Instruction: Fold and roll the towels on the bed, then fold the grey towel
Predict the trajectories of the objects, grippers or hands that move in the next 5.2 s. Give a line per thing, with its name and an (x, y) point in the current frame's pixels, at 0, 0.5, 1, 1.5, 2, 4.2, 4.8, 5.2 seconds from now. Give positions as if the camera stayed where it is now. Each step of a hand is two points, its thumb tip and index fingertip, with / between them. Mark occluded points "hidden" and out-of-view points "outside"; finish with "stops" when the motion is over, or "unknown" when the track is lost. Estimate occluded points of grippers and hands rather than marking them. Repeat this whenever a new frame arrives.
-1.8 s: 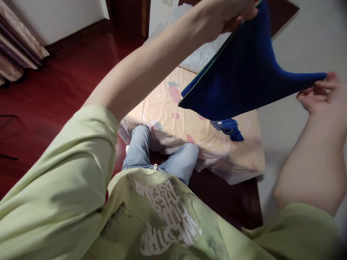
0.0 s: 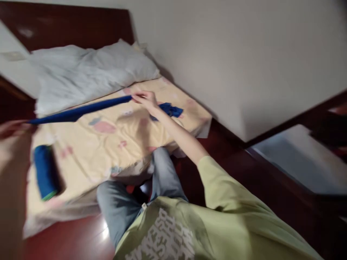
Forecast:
blue towel with green trim: hidden (121, 149) (122, 152) (123, 152) (123, 152) (126, 155) stops

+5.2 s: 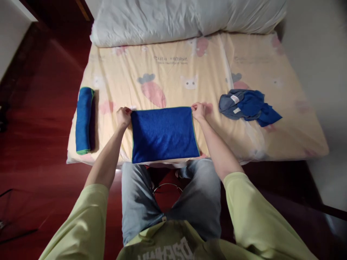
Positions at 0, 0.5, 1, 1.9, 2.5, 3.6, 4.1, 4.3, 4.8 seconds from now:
left hand: (129, 110)/(130, 110) (159, 139)/(156, 129) (142, 151)/(139, 140) (131, 161)/(139, 152) (131, 160)/(138, 152) (130, 146)/(131, 146) stops

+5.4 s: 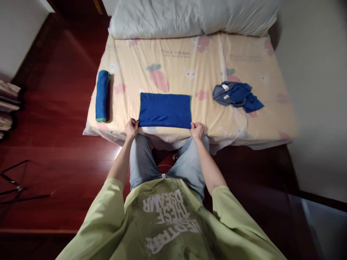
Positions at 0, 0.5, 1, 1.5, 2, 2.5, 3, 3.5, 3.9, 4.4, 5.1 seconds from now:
left hand: (138, 122)/(137, 123) (141, 128)/(144, 121) (141, 127)/(144, 120) (139, 133)/(143, 127) (137, 128)/(140, 126) (138, 121)/(138, 120) (136, 120)/(138, 120) (138, 121)/(139, 120) (140, 126)/(141, 119) (141, 125)/(144, 119) (140, 125)/(141, 123)
right hand: (191, 123)/(191, 125) (187, 128)/(184, 125) (189, 129)/(184, 124) (193, 134)/(187, 130) (193, 129)/(190, 127) (191, 123)/(191, 123) (192, 121)/(190, 122) (192, 123)/(189, 122) (189, 127)/(187, 121) (190, 126)/(186, 121) (193, 127)/(192, 126)

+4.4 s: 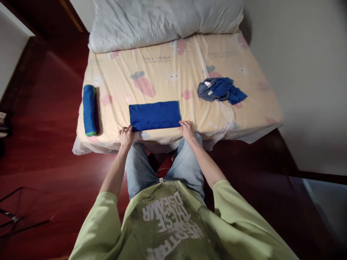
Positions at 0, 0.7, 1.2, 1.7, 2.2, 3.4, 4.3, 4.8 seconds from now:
blue towel with green trim: (155, 116) (157, 121) (158, 119) (158, 121) (158, 118) (158, 122) (159, 120) (159, 118)
left hand: (133, 133)/(135, 127) (132, 133)/(133, 131) (131, 126)/(132, 125) (133, 129)/(135, 127) (136, 131)/(138, 124) (132, 126)/(131, 124) (134, 129)/(137, 124) (135, 123)/(136, 122)
right hand: (181, 127)/(177, 122) (185, 127)/(183, 126) (184, 121)/(184, 122) (183, 123)/(182, 121) (183, 126)/(179, 121) (182, 120)/(183, 118) (181, 120)/(178, 117) (179, 117)/(180, 115)

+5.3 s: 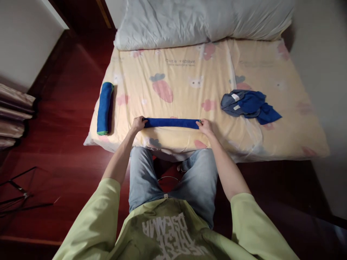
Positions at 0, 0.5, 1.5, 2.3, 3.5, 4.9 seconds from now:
blue towel with green trim: (172, 123) (175, 124) (166, 139) (166, 169) (170, 142) (132, 122)
left hand: (146, 120)/(145, 121) (149, 126)/(148, 123) (150, 163)/(151, 150) (180, 179)/(179, 163) (171, 165)/(169, 158) (122, 159)/(127, 154)

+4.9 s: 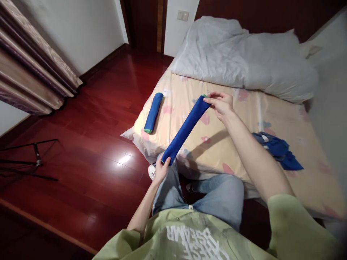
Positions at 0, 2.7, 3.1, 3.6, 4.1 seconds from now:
blue towel with green trim: (186, 129) (152, 106) stops
plain blue towel with white tag: (282, 152) hidden outside hidden hidden

